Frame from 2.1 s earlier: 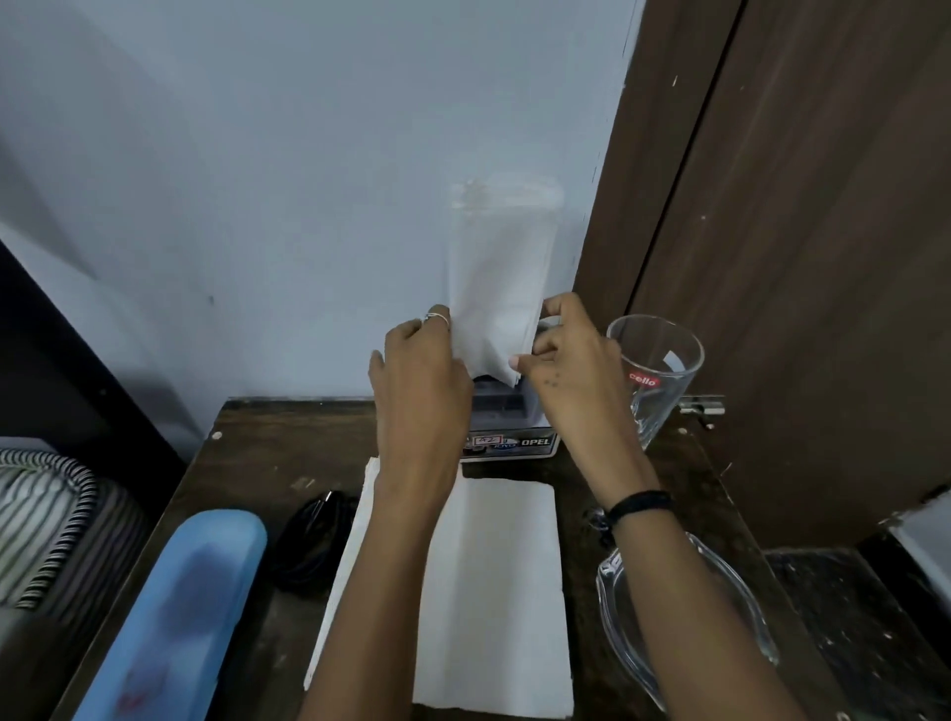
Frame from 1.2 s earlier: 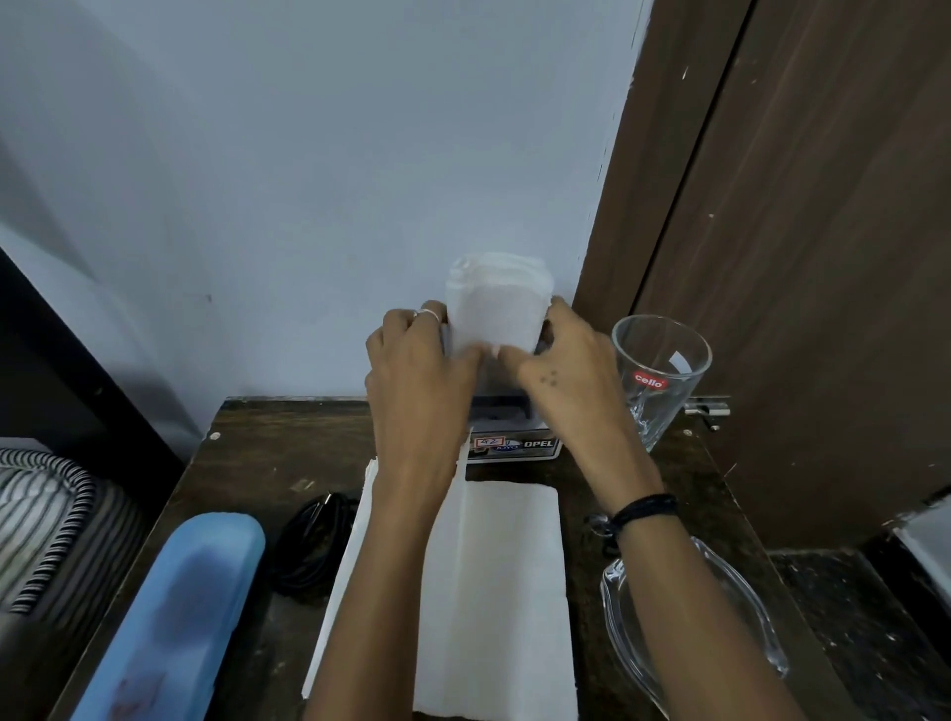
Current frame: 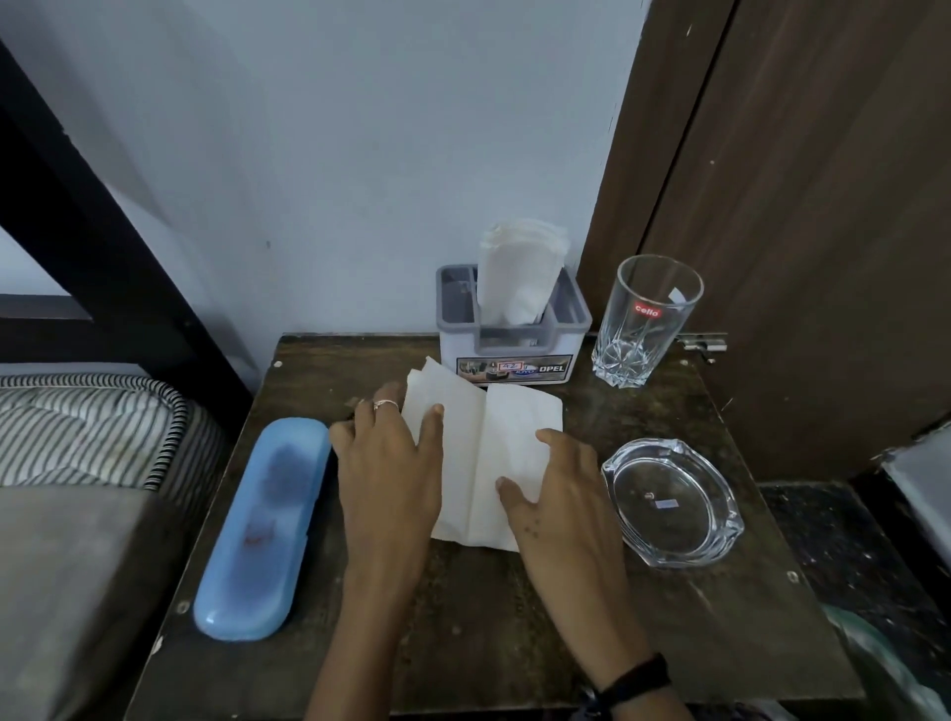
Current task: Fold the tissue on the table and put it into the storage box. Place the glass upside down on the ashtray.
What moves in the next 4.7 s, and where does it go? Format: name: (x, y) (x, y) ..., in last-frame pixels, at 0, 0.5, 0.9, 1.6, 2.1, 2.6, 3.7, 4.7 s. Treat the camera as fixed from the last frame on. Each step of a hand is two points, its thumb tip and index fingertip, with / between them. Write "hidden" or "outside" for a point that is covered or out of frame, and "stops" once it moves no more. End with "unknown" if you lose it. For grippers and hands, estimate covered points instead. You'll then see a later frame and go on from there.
white paper tissue: (478, 461) (498, 460) (514, 469) (516, 398) (552, 281) (537, 242) (513, 283) (522, 293)
left hand: (430, 402)/(394, 380) (454, 355)/(463, 392) (506, 460)/(468, 427) (502, 416)/(497, 387) (503, 351)/(497, 317) (500, 314)/(488, 293) (489, 319)/(476, 310) (497, 317)/(480, 313)
right hand: (502, 464)/(537, 413) (533, 426)/(537, 412) (554, 405)/(544, 407) (528, 440)/(532, 406) (551, 368)/(548, 354) (538, 314)/(541, 292) (538, 321)/(546, 279) (546, 308)/(562, 277)

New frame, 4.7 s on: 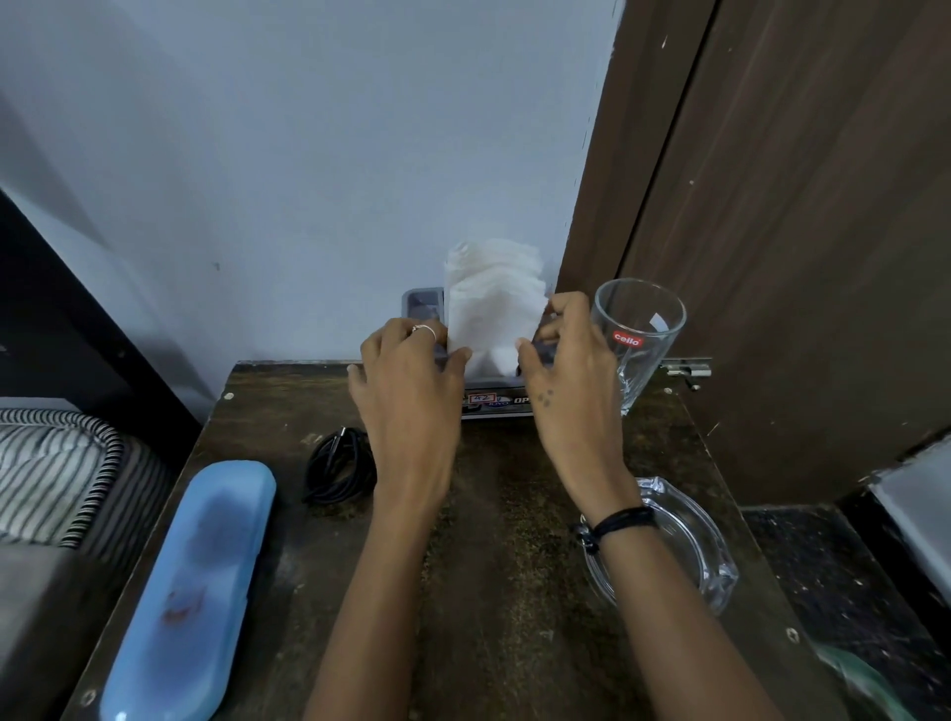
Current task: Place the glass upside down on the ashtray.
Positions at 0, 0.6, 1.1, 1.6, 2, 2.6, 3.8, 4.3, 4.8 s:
clear drinking glass: (632, 343) (632, 343) (649, 348) (749, 429) (697, 495) (706, 520) (633, 341) (629, 336) (625, 335)
clear glass ashtray: (658, 547) (658, 547) (658, 547) (658, 547) (658, 547) (658, 547) (618, 391) (614, 385) (609, 390)
left hand: (466, 347)/(449, 341) (641, 377)/(625, 329) (655, 371)/(620, 313) (734, 477)/(689, 351) (677, 543)/(646, 430) (697, 587)/(661, 456) (613, 466)/(588, 401) (615, 465)/(587, 396) (393, 445)/(374, 434)
right hand: (519, 337)/(535, 304) (664, 343)/(714, 306) (635, 363)/(679, 305) (755, 469)/(774, 356) (690, 539)/(718, 421) (722, 593)/(728, 445) (629, 419)/(665, 368) (624, 411)/(663, 364) (402, 463)/(412, 432)

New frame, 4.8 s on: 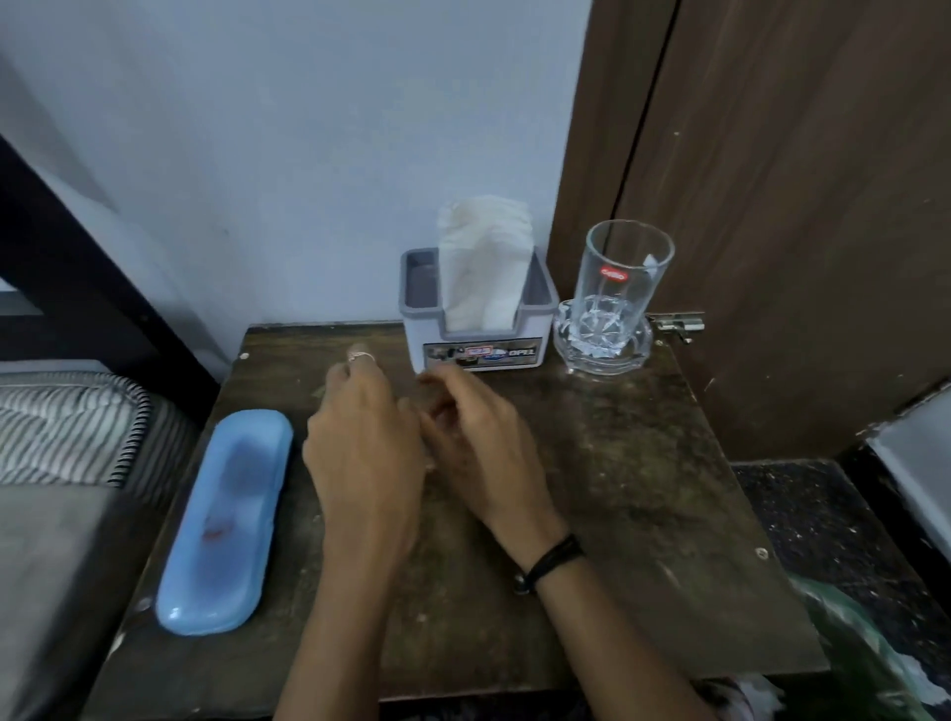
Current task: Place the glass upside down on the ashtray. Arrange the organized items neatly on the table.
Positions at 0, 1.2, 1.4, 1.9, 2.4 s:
blue plastic case: (226, 520) (226, 520) (205, 523) (267, 390) (274, 360)
left hand: (397, 390)/(379, 381) (324, 369)/(343, 347) (234, 426)/(250, 416) (243, 418)/(251, 368) (271, 401)/(256, 339)
right hand: (406, 406)/(414, 380) (328, 388)/(329, 352) (218, 509)/(237, 427) (259, 390)/(284, 386) (278, 382)/(294, 343)

